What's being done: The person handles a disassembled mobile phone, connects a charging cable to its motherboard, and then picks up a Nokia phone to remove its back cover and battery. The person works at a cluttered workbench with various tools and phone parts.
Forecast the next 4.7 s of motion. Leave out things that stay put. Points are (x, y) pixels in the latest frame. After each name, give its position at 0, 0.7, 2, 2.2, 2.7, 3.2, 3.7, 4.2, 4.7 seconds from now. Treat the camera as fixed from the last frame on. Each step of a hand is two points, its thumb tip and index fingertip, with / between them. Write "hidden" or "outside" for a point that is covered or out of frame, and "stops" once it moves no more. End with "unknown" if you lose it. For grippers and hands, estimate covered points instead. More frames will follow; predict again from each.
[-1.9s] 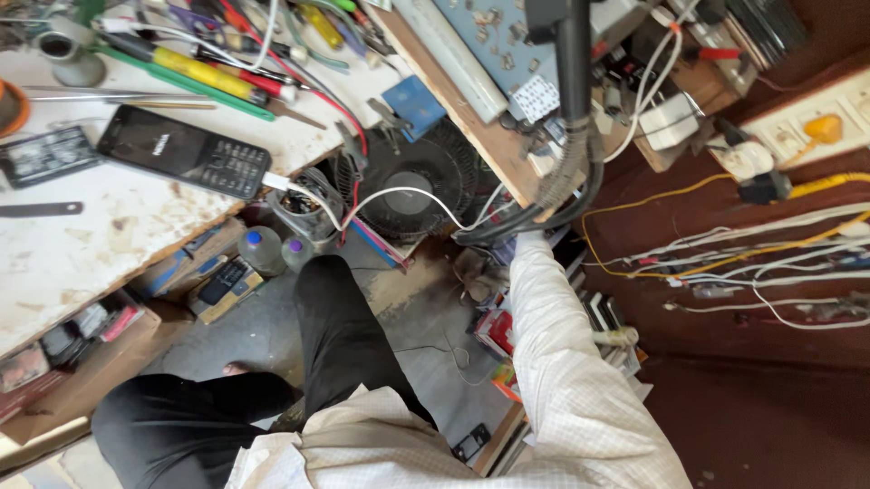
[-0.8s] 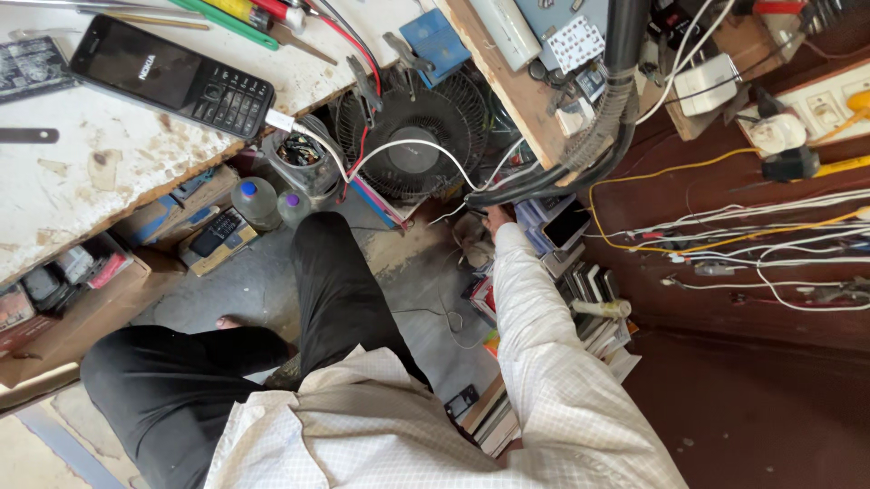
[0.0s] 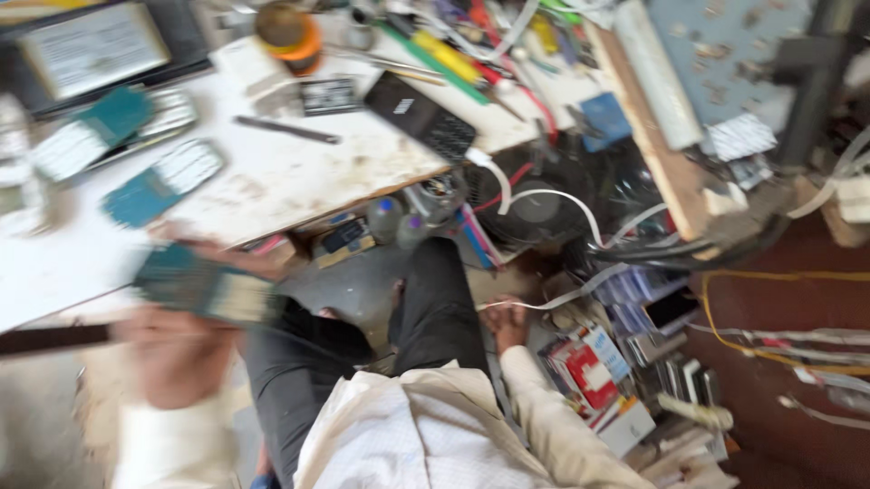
teal phone motherboard with screen: (204, 285) (317, 264) (383, 306) (381, 301) (388, 299) (355, 256) (371, 257) (378, 258) (387, 265)
white charging cable with orange band: (557, 302) (487, 271) (516, 275) (520, 277) (514, 274) (518, 275) (505, 277) (505, 277) (515, 278)
left hand: (198, 313)/(170, 240) (286, 277)/(303, 233) (354, 302)/(378, 250) (365, 298)/(377, 244) (316, 282)/(393, 289) (365, 273)/(372, 255) (375, 280)/(380, 259) (380, 280)/(382, 258) (391, 287)/(394, 266)
right hand: (505, 282)/(499, 281) (411, 285)/(408, 269) (435, 279)/(438, 267) (440, 277)/(447, 261) (437, 287)/(444, 272) (435, 285)/(444, 268) (422, 292)/(432, 276) (425, 295)/(432, 279) (434, 299)/(436, 280)

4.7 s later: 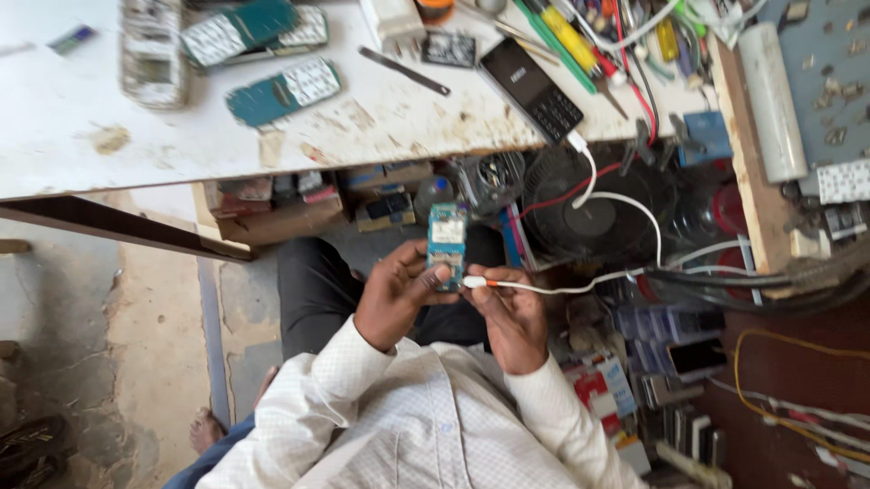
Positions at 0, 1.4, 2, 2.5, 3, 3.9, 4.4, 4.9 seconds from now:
teal phone motherboard with screen: (446, 246) (430, 242) (461, 255) (473, 260) (475, 261) (471, 260) (467, 269) (477, 272)
white charging cable with orange band: (571, 289) (541, 267) (533, 294) (533, 303) (534, 301) (545, 291) (557, 284) (562, 270)
metal tweezers: (510, 30) (453, 19) (500, 210) (489, 216) (487, 219) (517, 145) hidden hidden
left hand: (446, 268)/(451, 249) (410, 256)/(430, 220) (446, 260)/(451, 203) (456, 265)/(466, 212) (459, 263)/(469, 213) (456, 267)/(462, 212) (458, 281)/(458, 217) (467, 290)/(478, 237)
right hand: (482, 291)/(488, 273) (474, 34)/(487, 45) (500, 220)/(500, 200) (485, 222)/(493, 210) (483, 224)/(490, 216) (518, 146)/(536, 106) (461, 69)/(461, 23) (456, 109)/(457, 83)

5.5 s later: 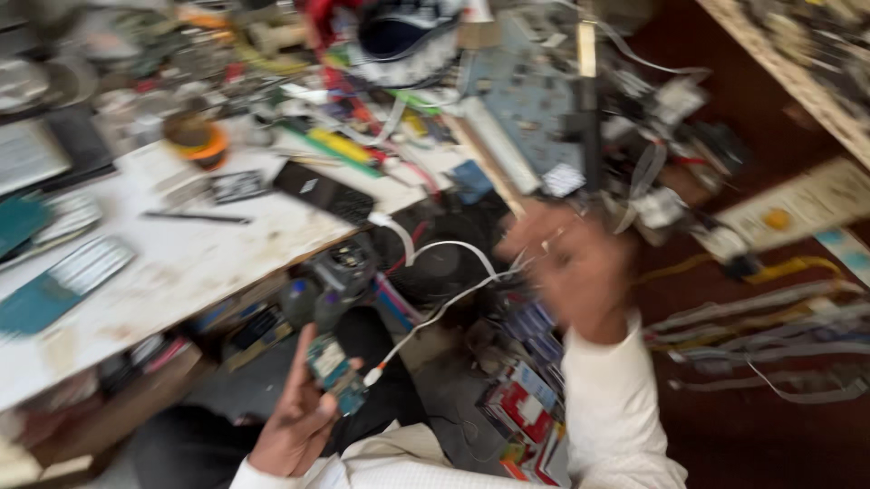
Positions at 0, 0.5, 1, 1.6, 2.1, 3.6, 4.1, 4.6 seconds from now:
teal phone motherboard with screen: (336, 375) (355, 363) (355, 357) (353, 357) (363, 343) (356, 315) stops
white charging cable with orange band: (442, 310) (462, 319) (459, 312) (453, 310) (421, 318) (432, 265) stops
black phone battery: hidden hidden (633, 101) (662, 123) (444, 286) (357, 309) (363, 310) (364, 309)
left hand: (339, 394)/(316, 327) (349, 374)/(332, 321) (344, 362)/(331, 317) (337, 361)/(330, 318) (348, 346)/(340, 305) (348, 324)/(349, 284) (353, 323)/(356, 283) (354, 324)/(358, 283)
right hand: (533, 242)/(529, 241) (645, 101)/(652, 68) (619, 119)/(616, 68) (667, 142)/(669, 117) (457, 292)/(448, 282) (367, 335)/(361, 312) stops

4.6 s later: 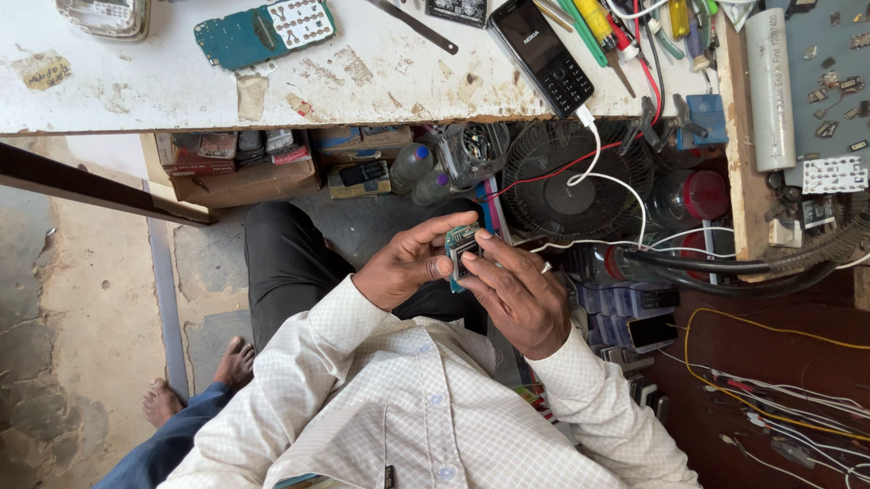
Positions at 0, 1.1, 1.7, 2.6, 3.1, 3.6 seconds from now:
teal phone motherboard with screen: (461, 255) (462, 257) (463, 257) (458, 254) (474, 255) (513, 264)
white charging cable with orange band: (578, 242) (577, 241) (576, 239) (577, 241) (606, 266) (558, 321)
left hand: (449, 263)/(472, 217) (451, 266)/(473, 218) (452, 269)/(476, 223) (455, 263)/(476, 214) (466, 256)/(477, 201) (483, 245)/(477, 238)
right hand: (464, 281)/(468, 256) (464, 280)/(473, 255) (464, 279)/(474, 259) (466, 270)/(469, 235) (473, 274)/(483, 216) (534, 257)/(479, 223)

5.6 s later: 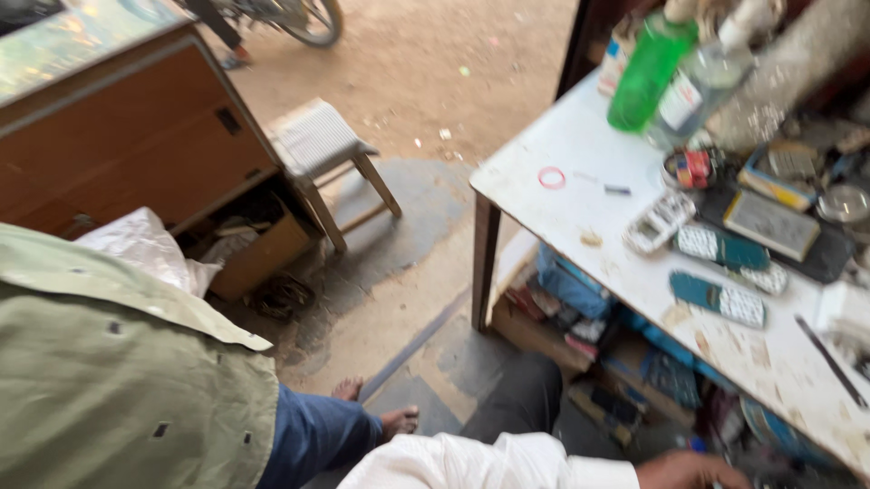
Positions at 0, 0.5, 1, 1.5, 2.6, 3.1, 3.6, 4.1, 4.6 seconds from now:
left hand: (449, 393)/(440, 403) (465, 391)/(464, 398) outside outside outside outside outside outside outside

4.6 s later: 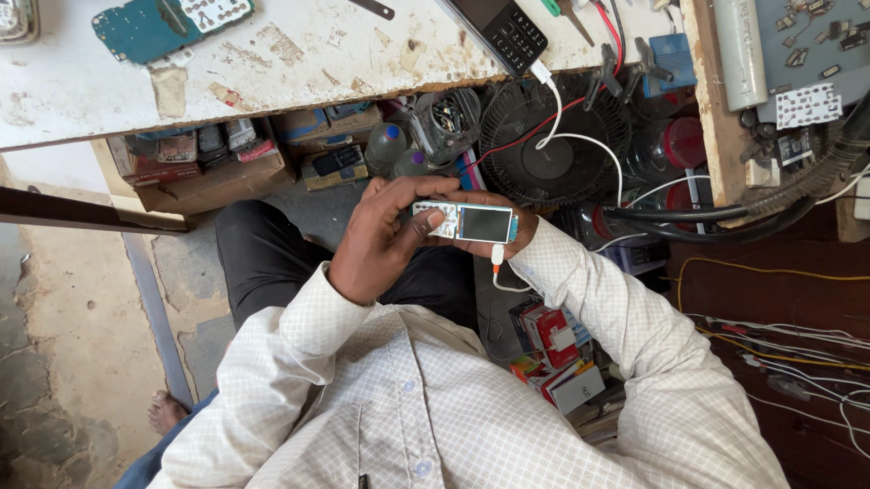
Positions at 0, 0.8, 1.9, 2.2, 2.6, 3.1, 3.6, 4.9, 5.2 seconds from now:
teal phone motherboard with screen: (466, 221) (467, 225) (471, 224) (480, 234) stops
left hand: (441, 216)/(451, 181) (443, 219)/(456, 199) (445, 218)/(460, 198) (449, 228)/(465, 208) stops
right hand: (471, 191)/(414, 193) (469, 198)/(414, 198) (467, 206)/(422, 198) (463, 206)/(427, 212) (464, 208)/(424, 210) (465, 211)/(423, 211) (463, 210)/(424, 212) (467, 206)/(421, 210) (457, 208)/(416, 210)

